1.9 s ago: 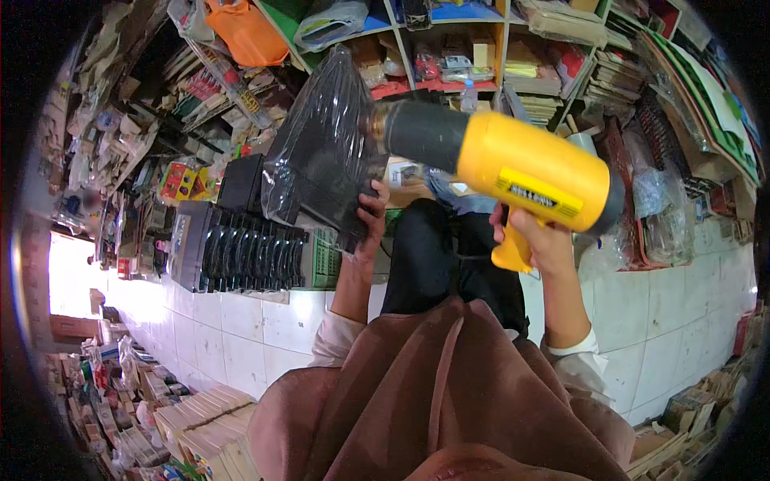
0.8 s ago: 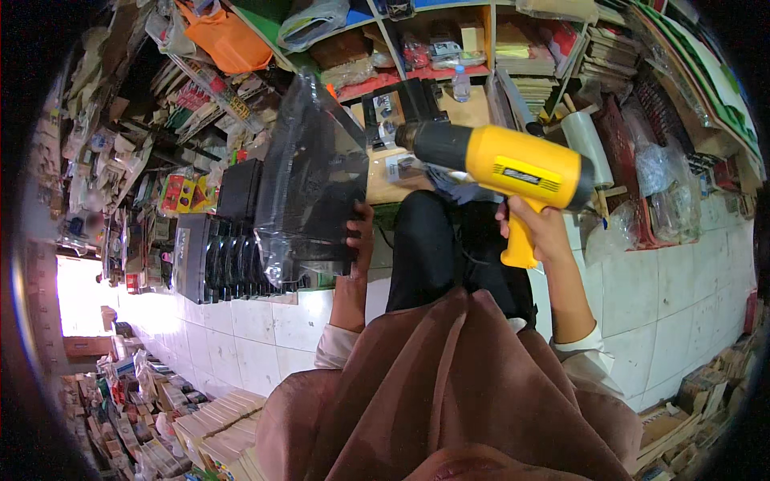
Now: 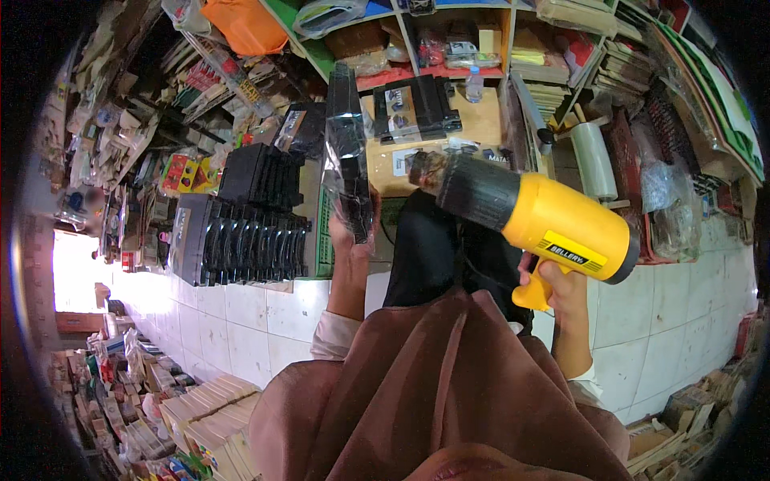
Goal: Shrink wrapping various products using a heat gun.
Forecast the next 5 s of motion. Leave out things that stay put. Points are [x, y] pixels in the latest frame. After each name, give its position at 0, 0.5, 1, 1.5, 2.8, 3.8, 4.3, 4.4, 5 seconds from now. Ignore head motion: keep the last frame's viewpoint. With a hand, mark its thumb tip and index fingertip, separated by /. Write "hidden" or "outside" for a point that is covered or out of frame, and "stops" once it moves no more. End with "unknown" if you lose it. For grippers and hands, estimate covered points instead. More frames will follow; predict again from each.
yellow heat gun: [553, 222] [540, 244] [523, 236] [571, 207] [571, 218] [579, 194] [546, 216] [545, 212] [487, 222]
black MATAS case in plastic film: [346, 154] [354, 139] [355, 133] [364, 145] [396, 178] [374, 176] [306, 181] [303, 195] [282, 217]
left hand: [337, 194]/[354, 183] [333, 180]/[352, 164] [337, 174]/[346, 161] [332, 185]/[329, 170] [375, 202]/[360, 181] [329, 207]/[313, 187] [306, 208]/[318, 198] [330, 196]/[343, 181] [313, 203]/[327, 185]
right hand: [545, 261]/[533, 234] [528, 278]/[522, 261] [509, 266]/[508, 255] [561, 239]/[559, 229] [574, 257]/[571, 238] [575, 222]/[564, 221] [545, 260]/[530, 243] [545, 257]/[531, 240] [501, 256]/[498, 241]

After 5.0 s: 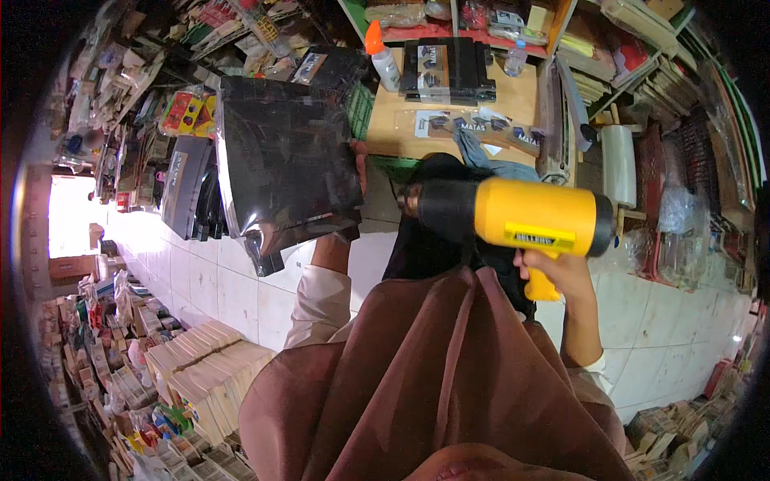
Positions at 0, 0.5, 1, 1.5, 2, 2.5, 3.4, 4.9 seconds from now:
yellow heat gun: [523, 216] [548, 90] [533, 78] [531, 85] stops
black MATAS case in plastic film: [289, 168] [297, 188] [336, 214] [420, 220] [362, 224] [348, 209] [342, 235] [397, 231]
thin pointed stick: hidden hidden hidden hidden hidden [420, 105] [418, 146] [470, 121]
left hand: [325, 156]/[343, 138] [349, 169]/[369, 167] [338, 214]/[357, 206] [377, 224]/[390, 224] [361, 224]/[378, 220] [364, 196]/[380, 191] [385, 208]/[403, 212] [381, 232]/[404, 222]
right hand: [526, 251]/[524, 234] [550, 118]/[527, 121] [527, 93]/[517, 102] [516, 101]/[519, 114] [455, 124]/[457, 121] [411, 124]/[408, 117] [416, 168]/[418, 160] [445, 134]/[447, 131]

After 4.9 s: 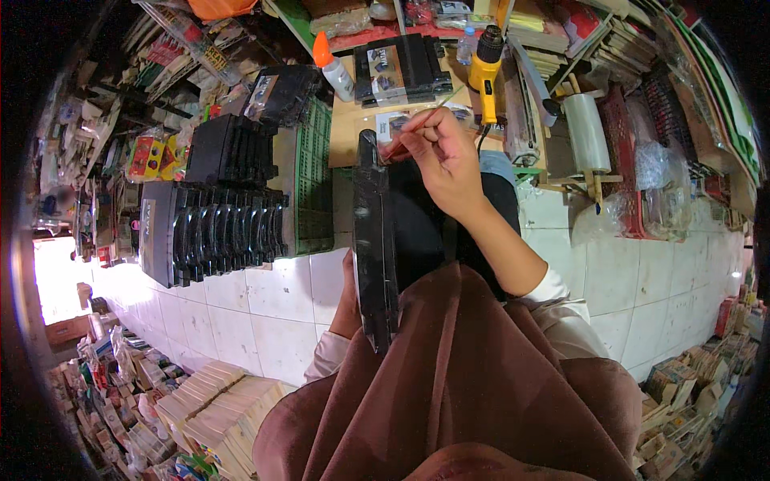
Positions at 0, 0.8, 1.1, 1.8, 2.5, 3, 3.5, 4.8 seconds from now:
yellow heat gun: [485, 69] [485, 69] [485, 69] [485, 69] [485, 69] [485, 69] [481, 70] [538, 228]
black MATAS case in plastic film: [375, 240] [377, 237] [386, 228] [412, 208] [417, 215] [419, 212] [409, 208] [393, 204]
thin pointed stick: [428, 117] [399, 131] [418, 79] [528, 122] [554, 161] hidden hidden hidden
left hand: [359, 245]/[381, 230] [354, 242]/[374, 235] [351, 241]/[372, 237] [380, 219]/[356, 196] [417, 225]/[402, 190] [424, 230]/[405, 189] [425, 224]/[404, 185] [343, 200]/[350, 195]
right hand: [405, 135]/[407, 131] [388, 146]/[393, 141] [419, 87]/[419, 90] [524, 125]/[530, 124] [552, 159]/[554, 160] [530, 190]/[531, 189] [482, 77]/[479, 100] [539, 268]/[544, 268]

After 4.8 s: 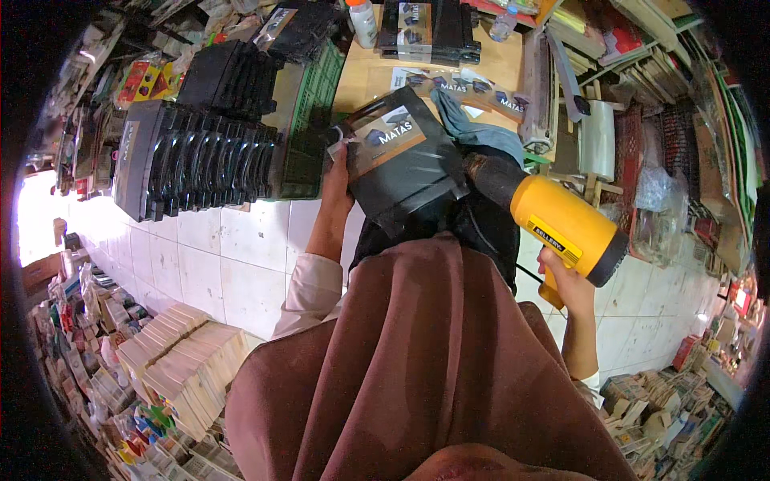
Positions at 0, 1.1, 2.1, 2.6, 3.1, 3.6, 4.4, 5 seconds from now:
yellow heat gun: [556, 216] [550, 214] [560, 220] [604, 197] [627, 213] [549, 126] [530, 88] [526, 41]
black MATAS case in plastic film: [397, 159] [367, 123] [321, 97] [367, 65] [428, 20] stops
left hand: [345, 145]/[353, 141] [315, 137]/[335, 123] [337, 124]/[366, 110] [367, 84]/[389, 75] [405, 22]/[410, 26] [357, 42]/[389, 52] [349, 124]/[365, 127] [317, 91]/[330, 92]
right hand: [541, 256]/[545, 257] [535, 261]/[537, 242] [541, 264]/[542, 224] [586, 240]/[569, 212] [610, 249]/[593, 229] [528, 172]/[536, 166] [507, 111]/[520, 105] [522, 58]/[505, 60]

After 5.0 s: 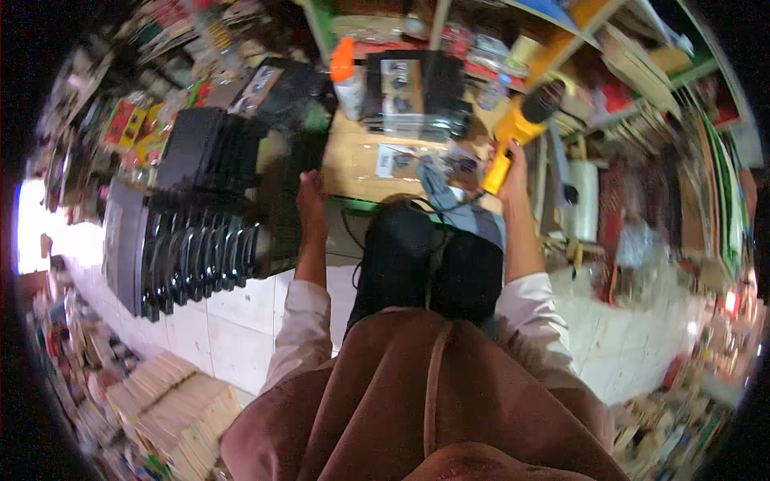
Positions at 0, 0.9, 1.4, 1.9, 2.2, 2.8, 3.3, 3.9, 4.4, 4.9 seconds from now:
black MATAS case in plastic film: [279, 94] [286, 90] [280, 91] [280, 97] [271, 130] [401, 301] [401, 306] [398, 303] [397, 300] [395, 308]
left hand: [304, 172]/[318, 169] [279, 108]/[287, 111] [270, 98]/[268, 107] [274, 109]/[266, 114] [268, 156]/[262, 155] [345, 298]/[348, 280] [356, 280]/[349, 247] [352, 286]/[349, 257] [347, 273]/[350, 253] [347, 281]/[346, 258]
right hand: [514, 140]/[496, 141] [509, 148]/[504, 154] [465, 164]/[488, 146] [466, 176]/[486, 158] [450, 191]/[471, 168] [446, 278]/[443, 248] [428, 284]/[426, 249] [424, 394]/[410, 399] [410, 434]/[388, 425] [422, 293]/[407, 265]

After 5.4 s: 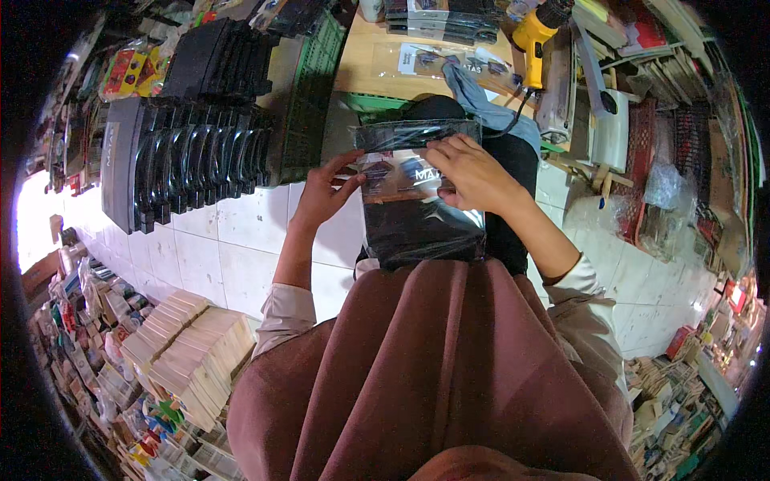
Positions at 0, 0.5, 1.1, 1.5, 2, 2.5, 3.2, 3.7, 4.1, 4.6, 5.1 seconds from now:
yellow heat gun: [534, 31] [534, 31] [534, 31] [534, 31] [534, 31] [534, 31] [531, 30] [590, 29] [626, 196] [595, 215] [681, 143]
black MATAS case in plastic film: [421, 192] [416, 185] [398, 176] [368, 165] [363, 153] [374, 158] [398, 177] [404, 148] [357, 127] [298, 99] outside
left hand: [364, 177]/[363, 154] [357, 181]/[348, 154] [347, 175]/[351, 172] [326, 155]/[338, 157] [321, 151]/[324, 159] [333, 155]/[347, 163] [349, 175]/[361, 174] [333, 148]/[354, 141] [310, 130]/[333, 117] [322, 135]/[351, 114] outside
right hand: [448, 187]/[430, 154] [490, 90]/[500, 69] [559, 177]/[561, 170] [569, 271]/[567, 274] [494, 210]/[485, 221] [491, 238]/[495, 241] [526, 41]/[528, 53] [576, 53]/[557, 50] [593, 214]/[589, 195] [555, 252]/[555, 211] [649, 182]/[623, 140]

